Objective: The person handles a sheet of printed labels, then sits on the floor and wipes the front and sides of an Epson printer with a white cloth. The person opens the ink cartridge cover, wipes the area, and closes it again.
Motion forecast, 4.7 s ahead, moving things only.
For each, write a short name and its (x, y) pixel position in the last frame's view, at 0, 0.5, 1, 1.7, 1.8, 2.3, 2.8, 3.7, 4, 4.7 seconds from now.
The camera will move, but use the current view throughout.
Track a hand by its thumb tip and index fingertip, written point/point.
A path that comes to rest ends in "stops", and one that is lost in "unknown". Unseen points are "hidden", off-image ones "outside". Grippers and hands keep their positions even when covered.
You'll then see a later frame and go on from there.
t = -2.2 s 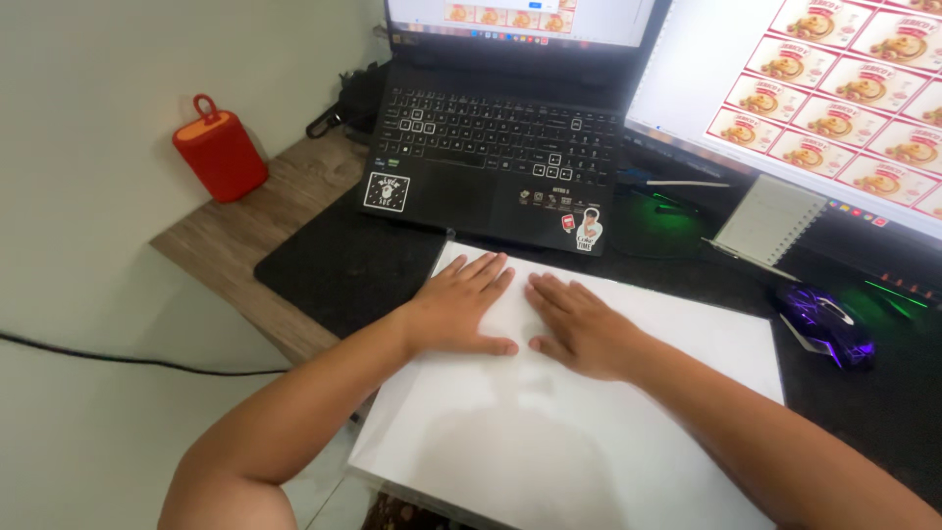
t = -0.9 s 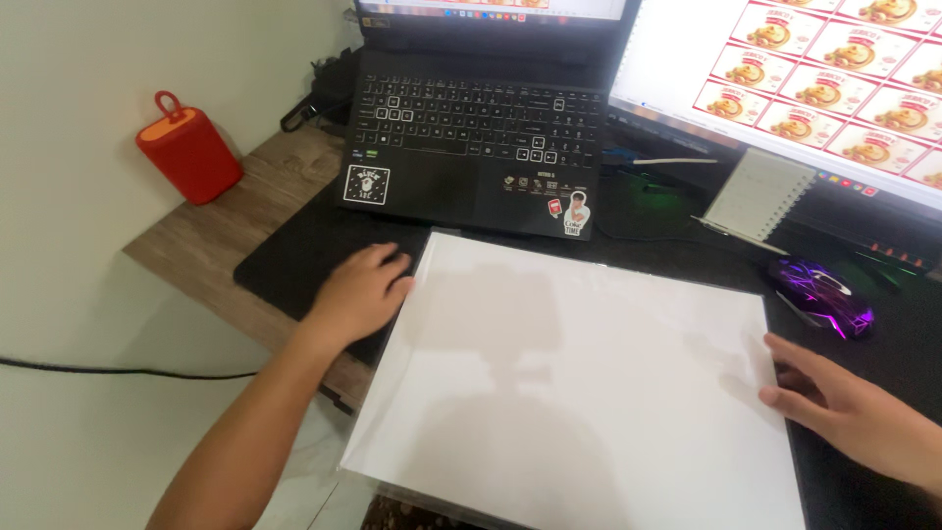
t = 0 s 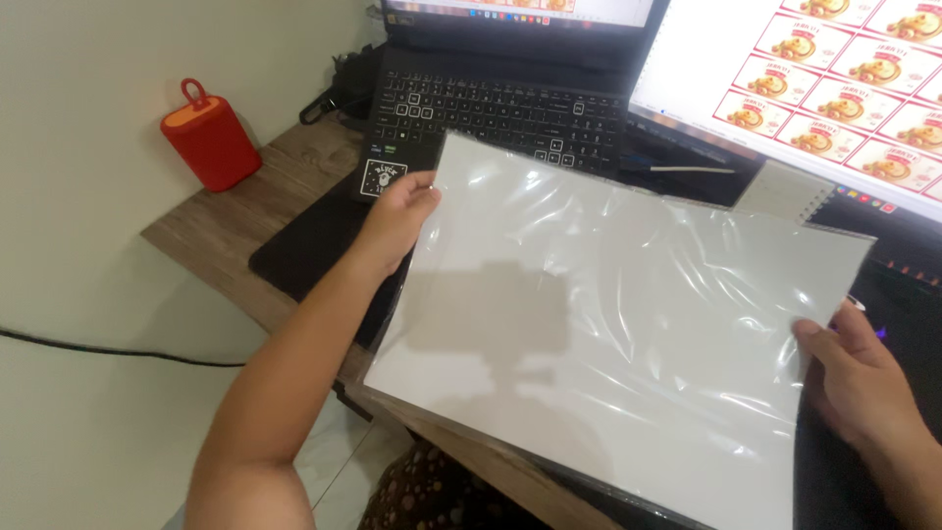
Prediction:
pack of white sheets in clear plastic: (611, 324) (599, 344) (591, 359) (650, 351) stops
white cloth: hidden hidden (768, 341) (827, 405) (824, 421) (870, 512) outside outside outside outside
left hand: (436, 192)/(442, 178) (472, 245)/(432, 189) (470, 263)/(426, 194) (706, 381)/(784, 367) (721, 369)/(790, 366) (903, 517)/(897, 503) outside outside outside outside
right hand: (802, 326)/(794, 292) (783, 311)/(786, 280) (784, 312)/(796, 277) (782, 366)/(783, 326) (795, 400)/(791, 358) outside outside outside outside outside

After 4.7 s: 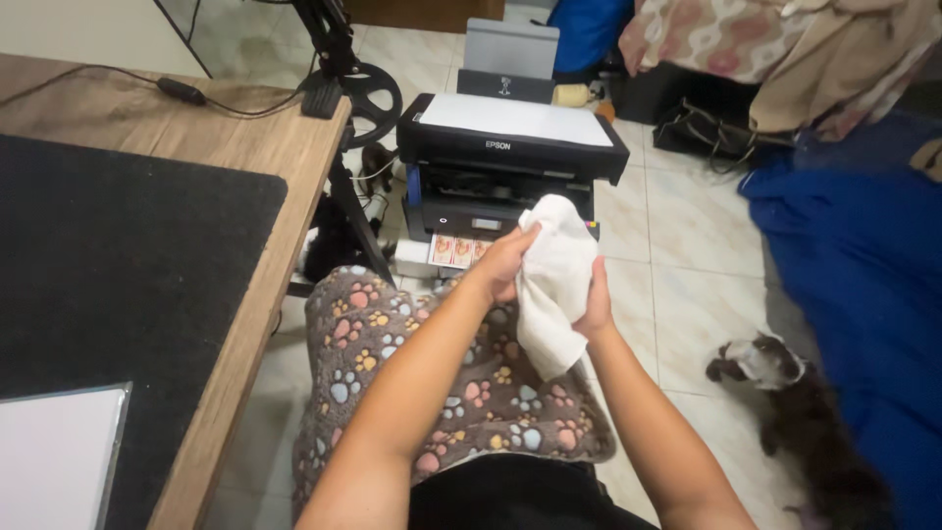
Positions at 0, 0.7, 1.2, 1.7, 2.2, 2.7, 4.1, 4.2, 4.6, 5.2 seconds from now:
white cloth: (555, 280) (540, 319) (554, 284) (520, 258) (628, 132) (450, 140) (536, 165) (556, 169) (619, 257) (563, 227)
left hand: (537, 227)/(552, 224) (502, 274)/(510, 278) (471, 241)/(461, 228) (567, 259)/(564, 233) (420, 162)/(436, 161) (398, 188)/(417, 183) (389, 210)/(408, 205) (393, 211)/(412, 206) (406, 223)/(426, 222) (405, 224)/(423, 228)
right hand: (586, 259)/(549, 246) (583, 288)/(570, 284) (615, 272)/(579, 259) (573, 250)/(556, 241) (588, 158)/(595, 148) (432, 174)/(431, 149) (538, 196)/(529, 172) (565, 208)/(561, 185) (622, 246)/(628, 246) (557, 255)/(567, 220)

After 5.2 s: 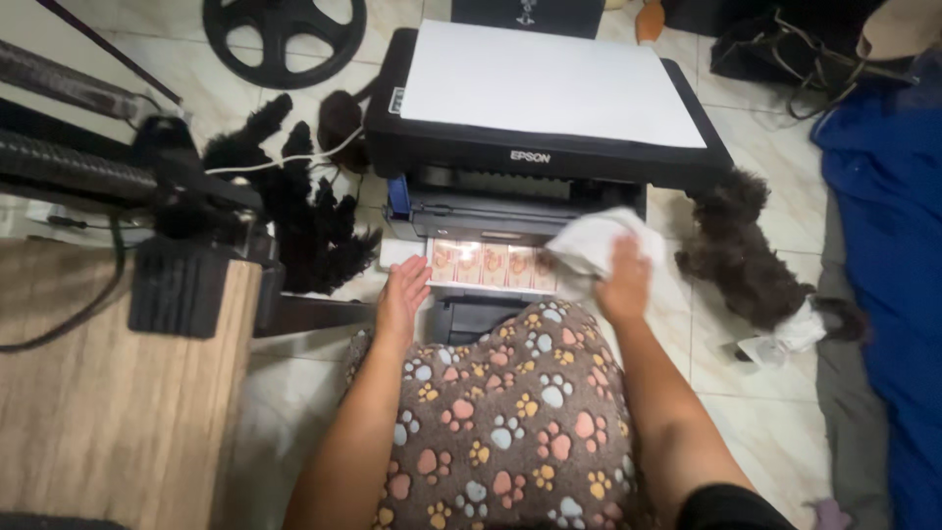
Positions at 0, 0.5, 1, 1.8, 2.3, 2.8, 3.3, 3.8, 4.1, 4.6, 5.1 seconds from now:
white cloth: (606, 244) (500, 238) (548, 241) (550, 261) (537, 320) (748, 214) (719, 192) (706, 204) (686, 223) (684, 231) (707, 275)
black Epson printer top cover (scanner unit): (548, 100) (548, 100) (548, 100) (548, 100) (548, 100) (548, 100) (549, 102) (544, 111) (542, 122) stops
left hand: (392, 267)/(416, 257) (382, 267)/(411, 256) (374, 267)/(403, 255) (504, 256)/(529, 247) (526, 287)/(536, 292) (357, 151)/(361, 145) (361, 127)/(368, 129) (362, 145)/(371, 147) (365, 179)/(374, 171) (368, 189)/(376, 179) (495, 269)/(492, 243)
right hand: (595, 281)/(614, 238) (497, 280)/(480, 233) (557, 278)/(537, 239) (585, 248)/(553, 242) (544, 324)/(546, 294) (767, 209)/(739, 192) (759, 185)/(732, 164) (744, 196)/(720, 177) (717, 220)/(696, 206) (710, 227)/(688, 215) (694, 283)/(686, 268)

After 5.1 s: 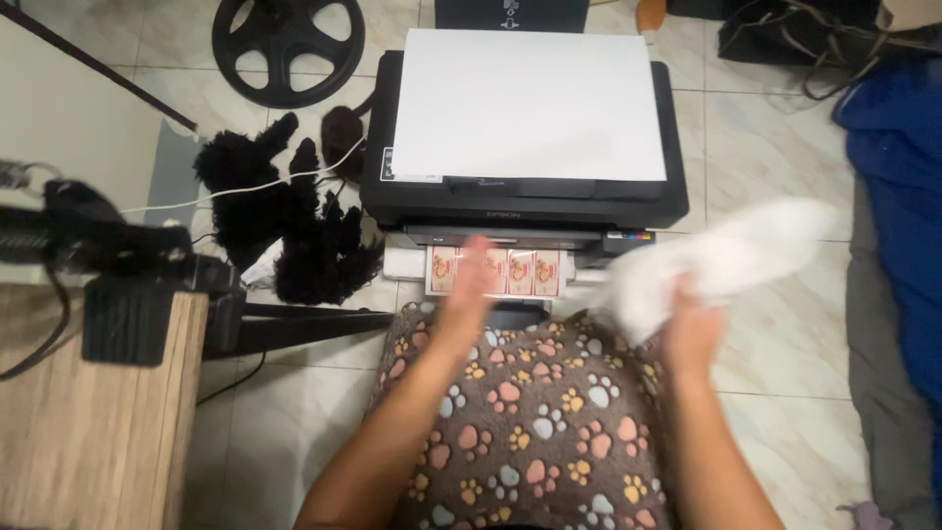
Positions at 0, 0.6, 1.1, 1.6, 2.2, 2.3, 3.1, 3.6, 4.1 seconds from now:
white cloth: (699, 268) (546, 294) (530, 351) (557, 365) (595, 494) outside (612, 464) (555, 393) (612, 369)
left hand: (478, 273)/(478, 246) (507, 270)/(511, 256) (524, 369)/(542, 339) (445, 336)/(466, 305) (499, 486)/(510, 417) (534, 509)/(551, 422) (515, 380)/(526, 336) (486, 341)/(483, 294) (488, 327)/(476, 296)
right hand: (684, 276)/(679, 262) (610, 290)/(599, 274) (566, 352)/(557, 321) (683, 367)/(665, 334) (667, 500)/(640, 460) outside/(620, 516) (773, 517)/(658, 419) (666, 361)/(643, 340) (728, 379)/(725, 362)

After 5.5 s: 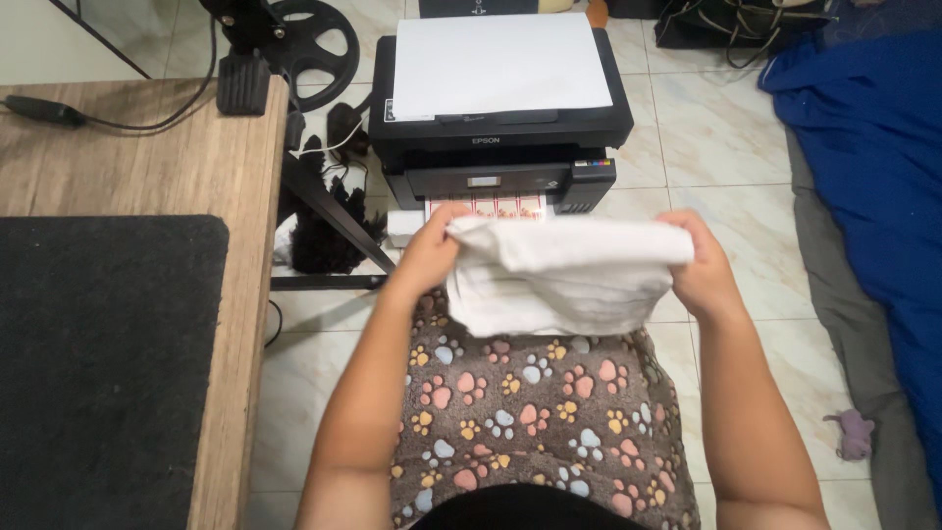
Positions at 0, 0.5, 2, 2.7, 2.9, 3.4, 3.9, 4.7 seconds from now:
white cloth: (559, 272) (580, 303) (545, 244) (515, 148) (440, 144) (599, 141) (425, 148) (415, 154)
left hand: (461, 240)/(474, 220) (462, 231)/(465, 217) (577, 281)/(570, 238) (408, 159)/(376, 135) (409, 159)/(366, 134) (393, 172)/(365, 143) (387, 181)/(371, 152) (384, 182)/(368, 150)
right hand: (655, 246)/(652, 231) (694, 279)/(679, 266) (580, 246)/(566, 245) (499, 177)/(486, 133) (441, 173)/(418, 140) (573, 167)/(567, 127) (430, 181)/(400, 144) (412, 177)/(391, 147)

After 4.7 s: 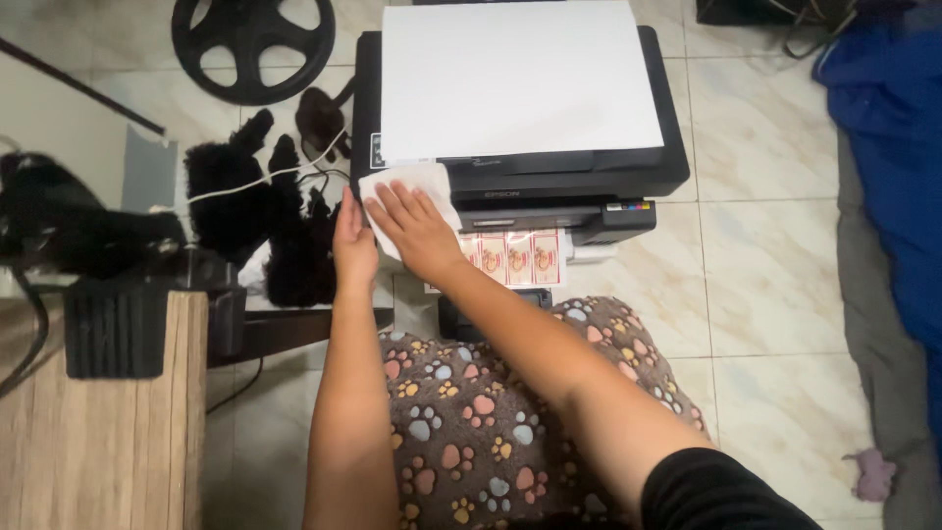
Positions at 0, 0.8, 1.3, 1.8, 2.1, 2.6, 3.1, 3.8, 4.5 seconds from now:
white cloth: (409, 206) (640, 232) (437, 238) (613, 228) (452, 233) (621, 267) (680, 311) (605, 233) (590, 254)
left hand: (371, 230)/(348, 189) (382, 237)/(372, 218) (360, 203)/(342, 180) (358, 195)/(345, 176) (351, 206)/(342, 186) (386, 235)/(407, 234) (379, 239)/(416, 240) (384, 264)/(417, 265) (395, 263)/(414, 259)
right hand: (406, 233)/(379, 200) (611, 253)/(619, 213) (439, 257)/(414, 225) (584, 254)/(591, 207) (457, 253)/(437, 225) (637, 268)/(628, 263) (698, 312)/(685, 293) (589, 256)/(584, 211) (594, 293)/(569, 247)

